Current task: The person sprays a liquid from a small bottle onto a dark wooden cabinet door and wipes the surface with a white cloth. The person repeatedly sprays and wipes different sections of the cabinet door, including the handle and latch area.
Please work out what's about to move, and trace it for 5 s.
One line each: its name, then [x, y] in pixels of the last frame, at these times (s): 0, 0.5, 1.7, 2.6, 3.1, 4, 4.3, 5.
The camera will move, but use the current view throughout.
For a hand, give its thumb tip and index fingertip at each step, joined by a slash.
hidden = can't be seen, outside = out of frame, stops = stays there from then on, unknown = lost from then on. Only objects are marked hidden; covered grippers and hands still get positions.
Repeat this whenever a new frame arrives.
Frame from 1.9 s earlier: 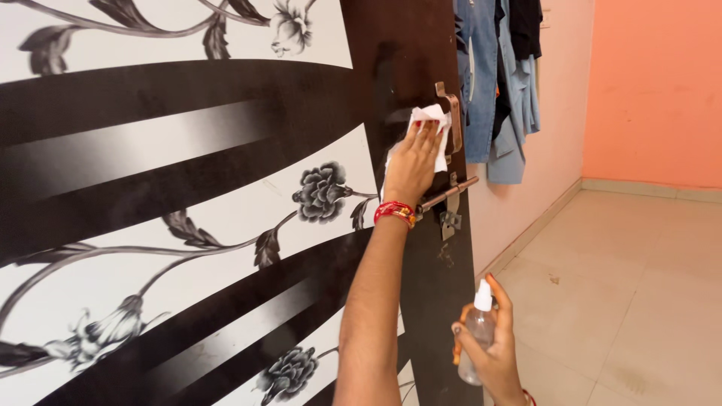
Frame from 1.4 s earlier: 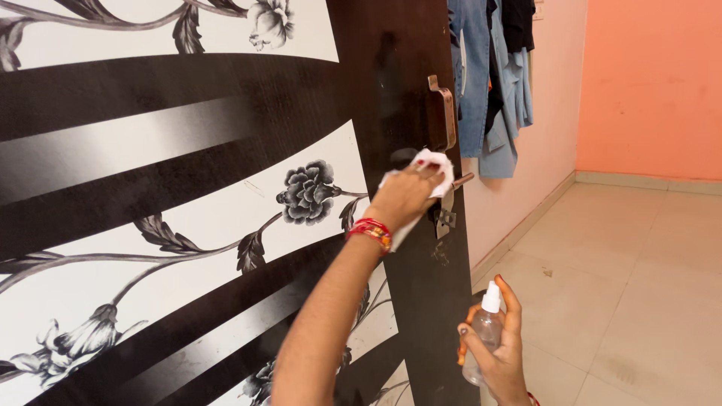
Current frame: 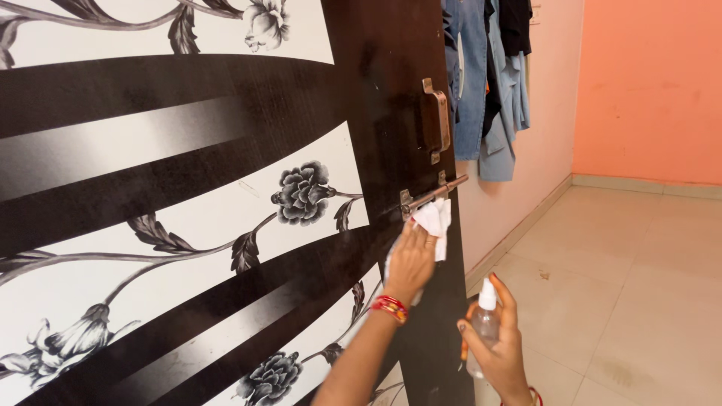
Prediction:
white cloth: [430, 226] [444, 231] [448, 153] [415, 210] [414, 220] [448, 239] [458, 207] [423, 255]
small clear spray bottle: [483, 327] [484, 222] [457, 211] [491, 255] [483, 277] [490, 284] [493, 299] [471, 317]
metal sliding bolt latch with hasp: [437, 194] [414, 204] hidden [433, 186] stops
left hand: [434, 238]/[434, 219] [446, 226]/[454, 193] [449, 173]/[461, 151] [415, 227]/[420, 201] [425, 250]/[424, 215] [448, 262]/[444, 247] [463, 236]/[459, 216] [420, 282]/[427, 257]
right hand: [462, 323]/[493, 276] [464, 221]/[500, 176] [443, 207]/[465, 165] [473, 260]/[490, 207] [465, 280]/[479, 226] [474, 287]/[491, 237] [475, 301]/[488, 250] [453, 318]/[472, 271]

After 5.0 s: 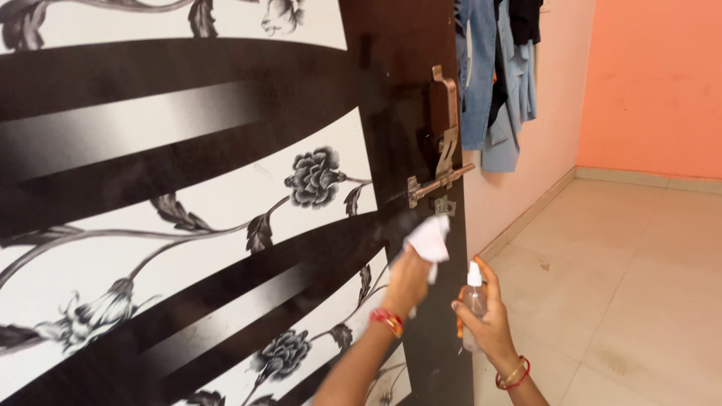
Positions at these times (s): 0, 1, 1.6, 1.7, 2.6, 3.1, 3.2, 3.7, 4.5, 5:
white cloth: [428, 244] [421, 320] [106, 381] outside [175, 377] outside outside outside outside outside
small clear spray bottle: [474, 304] [439, 330] [414, 348] [417, 352] [364, 399] outside outside outside [197, 394] [229, 383]
left hand: [423, 270]/[431, 245] [432, 352]/[437, 323] [171, 367]/[90, 353] outside [220, 361]/[190, 333] outside outside/[30, 391] outside outside outside/[116, 405]
right hand: [456, 305]/[477, 260] [425, 331]/[442, 285] [392, 350]/[411, 293] [393, 356]/[411, 296] outside/[349, 348] outside/[280, 378] outside/[242, 387] outside/[150, 388] outside/[180, 325] [204, 393]/[224, 313]

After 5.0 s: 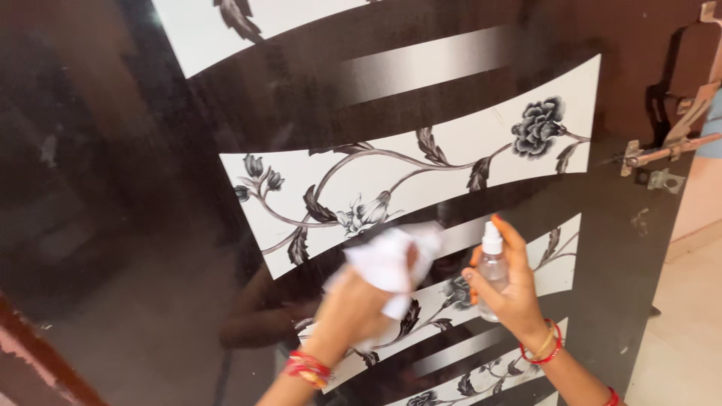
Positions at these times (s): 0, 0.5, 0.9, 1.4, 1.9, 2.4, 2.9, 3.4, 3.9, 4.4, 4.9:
white cloth: [389, 259] [137, 323] [177, 378] [337, 271] [99, 247] [368, 309] [246, 165] [536, 116] [613, 110] [380, 163] [387, 288]
small clear spray bottle: [492, 272] [402, 300] [356, 314] [349, 323] [421, 309] [434, 339] [519, 268] [581, 244] [618, 191] [579, 228] [555, 290]
left hand: [392, 301]/[406, 264] [196, 293]/[126, 298] [218, 338]/[148, 367] [349, 333]/[347, 278] [178, 251]/[130, 207] [372, 349]/[385, 303] [313, 178]/[275, 137] [551, 160]/[564, 102] [604, 153]/[625, 110] [415, 183]/[398, 141] [422, 283]/[386, 264]
right hand: [468, 275]/[494, 220] [380, 309]/[391, 252] [336, 325]/[338, 269] [332, 332]/[340, 292] [401, 317]/[415, 268] [415, 343]/[428, 311] [496, 271]/[527, 217] [557, 241]/[600, 195] [597, 187]/[645, 144] [558, 227]/[594, 180] [530, 288]/[560, 240]

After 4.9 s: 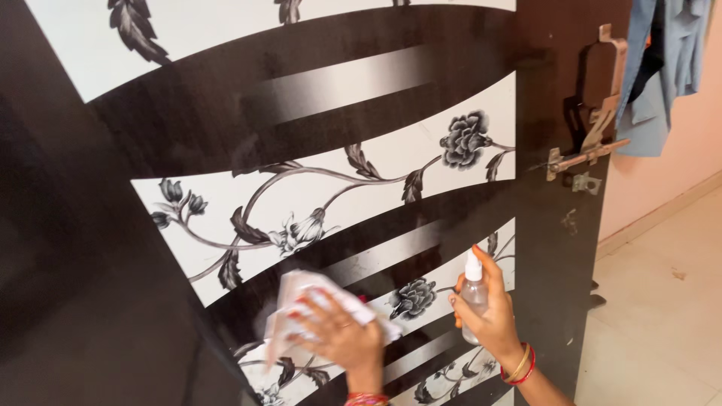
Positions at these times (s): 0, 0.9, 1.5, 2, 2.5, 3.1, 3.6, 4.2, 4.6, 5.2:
white cloth: [316, 314] [485, 161] [343, 217] [500, 207] [528, 169] [578, 216] [564, 281] [455, 273] [299, 350] [470, 279]
small clear spray bottle: [474, 298] [517, 214] [510, 235] [595, 277] [585, 276] [588, 292] [587, 294] [569, 300] [520, 323] [523, 321]
left hand: [352, 304]/[313, 288] [493, 194]/[499, 149] [389, 228]/[357, 193] [505, 248]/[515, 202] [527, 204]/[537, 168] [566, 247]/[582, 220] [561, 314]/[572, 289] [469, 291]/[460, 264] [347, 307]/[308, 297] [483, 310]/[478, 274]
right hand: [453, 299]/[475, 249] [501, 206]/[543, 175] [490, 235]/[520, 197] [573, 271]/[616, 232] [565, 271]/[598, 232] [569, 291]/[589, 250] [571, 293]/[594, 255] [546, 298]/[565, 253] [502, 325]/[508, 277] [506, 323]/[512, 272]

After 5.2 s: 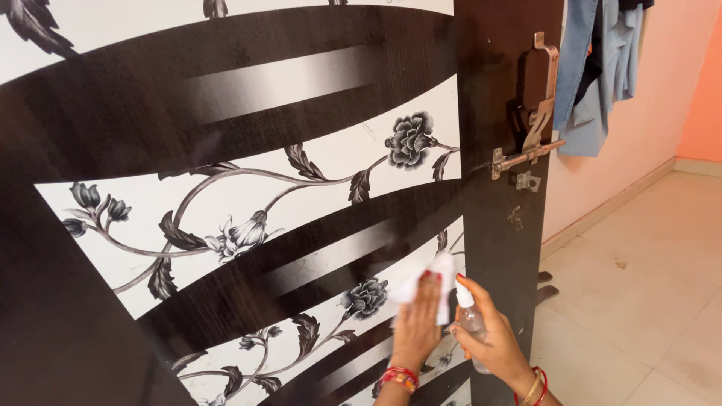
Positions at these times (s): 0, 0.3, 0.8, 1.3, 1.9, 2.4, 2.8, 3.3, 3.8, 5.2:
white cloth: [426, 284] [428, 307] [179, 363] [448, 285] [122, 350] [374, 228] [365, 121] [481, 125] [507, 154] [518, 170]
small clear spray bottle: [473, 327] [472, 326] [464, 340] [465, 333] [456, 336] [384, 300] [473, 236] [511, 308] [529, 306] [524, 279]
left hand: [440, 315]/[434, 279] [438, 332]/[434, 297] [236, 330]/[163, 342] [450, 336]/[447, 297] [203, 321]/[119, 325] [383, 267]/[385, 219] [395, 168]/[390, 100] [486, 172]/[492, 120] [501, 176]/[515, 151] [522, 176]/[521, 157]
right hand: [457, 330]/[462, 278] [457, 331]/[460, 280] [449, 348]/[445, 295] [450, 339]/[450, 293] [438, 340]/[441, 289] [373, 303]/[363, 261] [460, 234]/[473, 187] [492, 308]/[510, 262] [507, 304]/[530, 258] [505, 276]/[532, 232]

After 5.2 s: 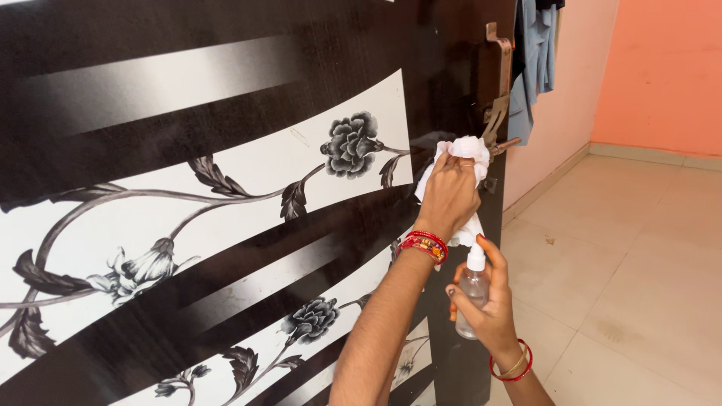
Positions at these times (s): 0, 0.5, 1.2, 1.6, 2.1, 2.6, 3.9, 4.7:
white cloth: [460, 169] [465, 171] [440, 207] [473, 194] [499, 192] [471, 282] [238, 153] [232, 270]
small clear spray bottle: [473, 291] [484, 285] [507, 292] [499, 292] [508, 280] [489, 288] [476, 262] [274, 274]
left hand: [465, 176]/[463, 154] [448, 213]/[465, 176] [433, 231]/[440, 212] [465, 229]/[474, 201] [482, 221]/[490, 196] [467, 318]/[478, 296] [311, 195]/[268, 132] [245, 293]/[227, 269]
right hand: [453, 289]/[479, 239] [464, 282]/[493, 233] [488, 288]/[520, 240] [480, 290]/[507, 245] [490, 276]/[523, 235] [479, 289]/[495, 252] [455, 260]/[486, 207] [249, 276]/[273, 200]

